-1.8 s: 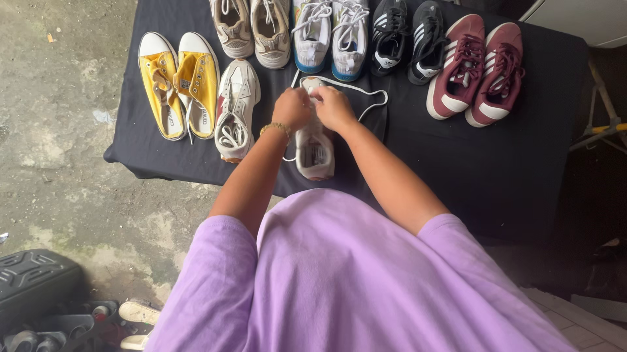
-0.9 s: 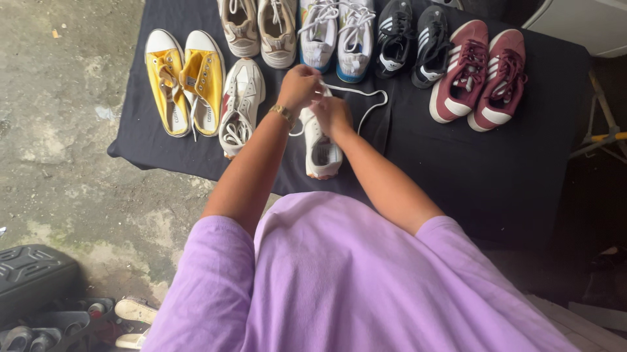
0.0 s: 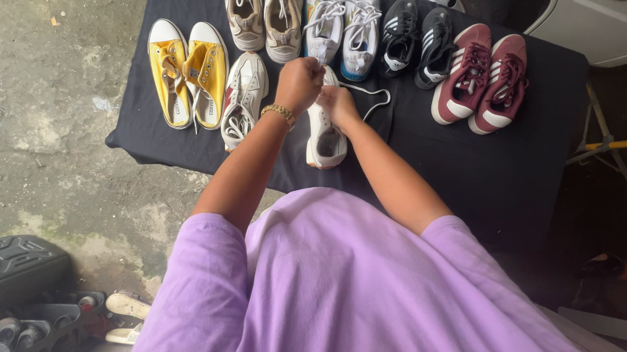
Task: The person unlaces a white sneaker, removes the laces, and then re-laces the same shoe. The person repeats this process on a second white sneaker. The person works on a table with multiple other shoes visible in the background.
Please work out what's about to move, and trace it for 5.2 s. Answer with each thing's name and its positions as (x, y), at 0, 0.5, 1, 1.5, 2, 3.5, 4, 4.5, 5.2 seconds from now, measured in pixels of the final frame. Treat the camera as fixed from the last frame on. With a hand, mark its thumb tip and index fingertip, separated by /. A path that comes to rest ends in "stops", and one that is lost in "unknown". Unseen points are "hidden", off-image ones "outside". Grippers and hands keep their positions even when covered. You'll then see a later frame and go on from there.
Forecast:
flat white shoelace: (331, 80) (326, 76) (305, 92) (321, 91) (327, 84) (308, 76) (324, 75) (335, 55) (306, 42)
left hand: (322, 70)/(317, 74) (326, 34)/(320, 21) (264, 51)/(264, 45) (323, 105)/(321, 91) (324, 110)/(317, 95) (303, 4)/(303, 3) (321, 104)/(326, 97) (322, 102)/(318, 99) (266, 50)/(270, 44)
right hand: (316, 95)/(315, 96) (315, 99)/(320, 106) (320, 88)/(320, 86) (327, 99)/(328, 98) (334, 69)/(330, 71) (328, 90)/(324, 95) (345, 22)/(339, 51) (367, 5)/(369, 15) (347, 4)/(347, 30)

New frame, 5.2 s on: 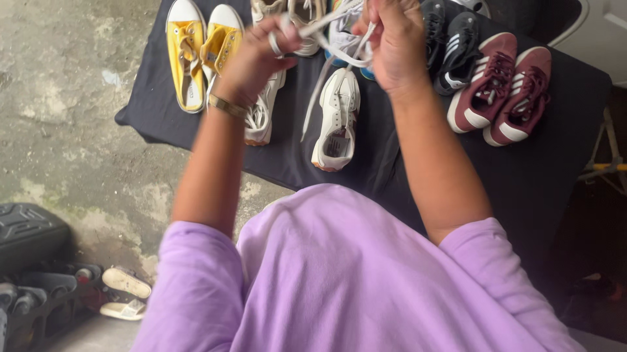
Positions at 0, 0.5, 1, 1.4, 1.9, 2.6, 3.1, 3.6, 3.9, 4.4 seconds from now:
white sneaker with maroon logo: (337, 119) (337, 119) (337, 119) (337, 119) (337, 119) (337, 119) (338, 112) (336, 114) (338, 113) (337, 107)
flat white shoelace: (333, 29) (351, 35) (392, 44) (366, 58) (380, 51) (368, 67) (398, 58) (387, 81) (347, 97) (345, 96)
left hand: (291, 34)/(296, 29) (348, 91)/(358, 89) (321, 20)/(334, 18) (356, 13)/(363, 20) (348, 67)/(365, 62) (359, 47)/(367, 33) (333, 123)/(339, 111) (340, 97)/(342, 92) (339, 74)/(337, 68) (331, 107)/(343, 83)

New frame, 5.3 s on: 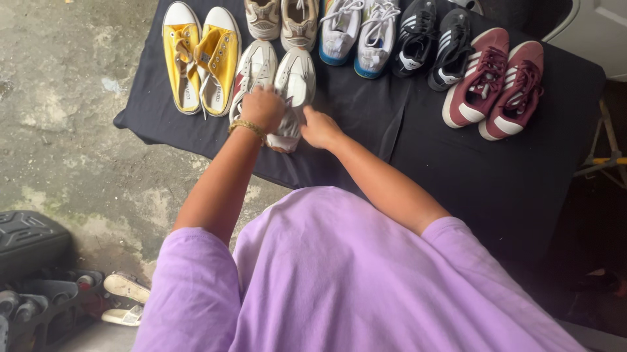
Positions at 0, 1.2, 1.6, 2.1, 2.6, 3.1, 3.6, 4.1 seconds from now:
white sneaker with maroon logo: (291, 100) (307, 97) stops
beige mesh sneaker: (263, 15) outside outside (394, 35) (398, 117) (388, 131) (384, 121) (381, 121)
beige mesh sneaker: (299, 20) outside outside (430, 59) (421, 132) (415, 140) (411, 133) (411, 133)
thin off-white shoelace: hidden outside outside (398, 23) (403, 104) (390, 120) (385, 108) (381, 114)
left hand: (278, 105)/(279, 99) (268, 26)/(264, 16) (271, 3)/outside (379, 96)/(375, 93) (384, 160)/(386, 155) (377, 145)/(371, 133) (376, 119)/(380, 102) (378, 112)/(377, 110)
right hand: (301, 127)/(307, 110) (296, 45)/(301, 26) (316, 24)/(324, 10) (403, 115)/(418, 109) (405, 171)/(415, 162) (407, 141)/(418, 133) (386, 126)/(390, 124) (385, 117)/(376, 112)

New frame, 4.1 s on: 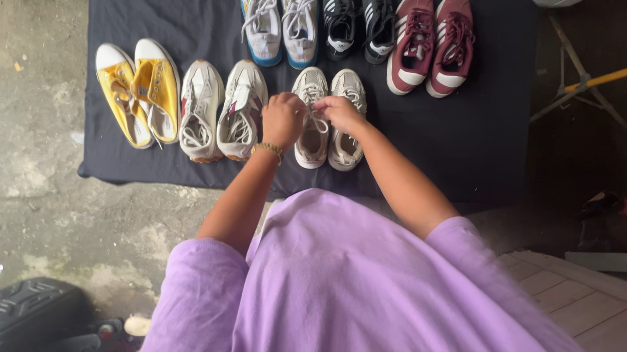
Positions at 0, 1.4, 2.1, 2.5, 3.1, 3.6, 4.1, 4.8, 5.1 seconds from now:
thin off-white shoelace: (313, 110) (313, 89) (317, 99) (322, 107) (307, 109) (308, 104) (299, 89) (313, 96) (312, 96)
left hand: (305, 109)/(303, 107) (295, 52)/(299, 50) (303, 116)/(301, 105) (306, 116)/(315, 109) (301, 117)/(299, 108) (296, 100)/(288, 100) (269, 63)/(265, 59) (325, 118)/(320, 108) (324, 116)/(317, 107)
right hand: (323, 110)/(313, 107) (318, 119)/(318, 109) (324, 63)/(322, 70) (338, 65)/(338, 68) (310, 108)/(309, 107) (317, 105)/(317, 104) (316, 98)/(313, 98) (317, 103)/(317, 103) (323, 88)/(321, 86)

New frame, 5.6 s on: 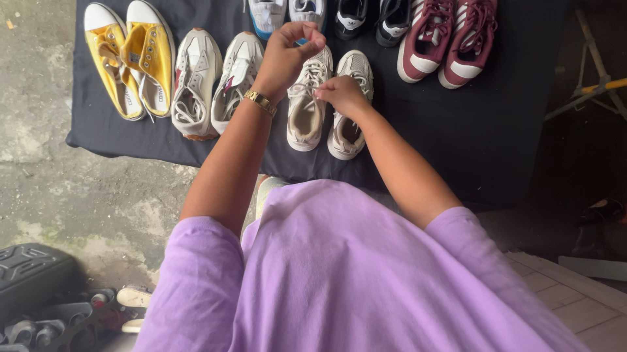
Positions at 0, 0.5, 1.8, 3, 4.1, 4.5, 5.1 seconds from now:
thin off-white shoelace: (310, 78) (315, 61) (312, 82) (312, 76) (306, 81) (310, 71) (300, 65)
left hand: (322, 43)/(318, 37) (304, 74)/(303, 71) (318, 101)/(318, 95) (313, 71)/(311, 62) (301, 90)/(298, 88) (308, 80)/(309, 85) (291, 36)/(284, 47)
right hand: (319, 94)/(320, 93) (326, 29)/(321, 35) (315, 64)/(316, 73) (319, 69)/(318, 75) (305, 96)/(305, 76) (307, 110)/(308, 79) (313, 111)/(312, 74)

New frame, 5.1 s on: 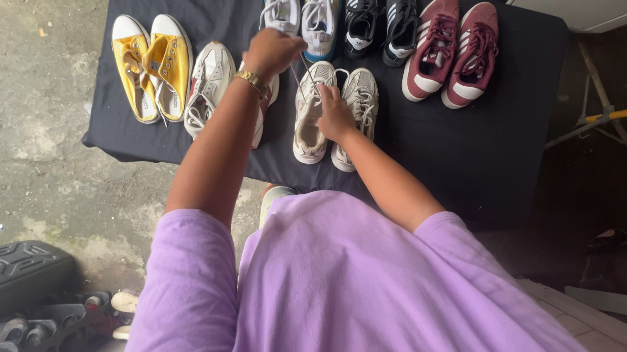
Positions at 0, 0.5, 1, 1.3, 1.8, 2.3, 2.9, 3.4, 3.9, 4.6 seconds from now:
thin off-white shoelace: (308, 74) (312, 77) (310, 83) (309, 88) (314, 85) (313, 85) (308, 86) (317, 74) (325, 61) (317, 79)
left hand: (300, 47)/(292, 57) (280, 22)/(275, 20) (291, 78)/(292, 70) (308, 106)/(308, 92) (309, 108)/(307, 91) (314, 112)/(312, 95) (318, 106)/(314, 103) (315, 61)/(322, 57) (324, 105)/(326, 102) (302, 107)/(297, 107)
right hand: (319, 119)/(319, 84) (319, 100)/(322, 76) (319, 93)/(320, 91) (314, 110)/(319, 101) (320, 105)/(323, 103) (323, 96)/(322, 95) (322, 84)/(319, 83) (321, 99)/(317, 99) (331, 29)/(325, 29) (315, 85)/(312, 81)

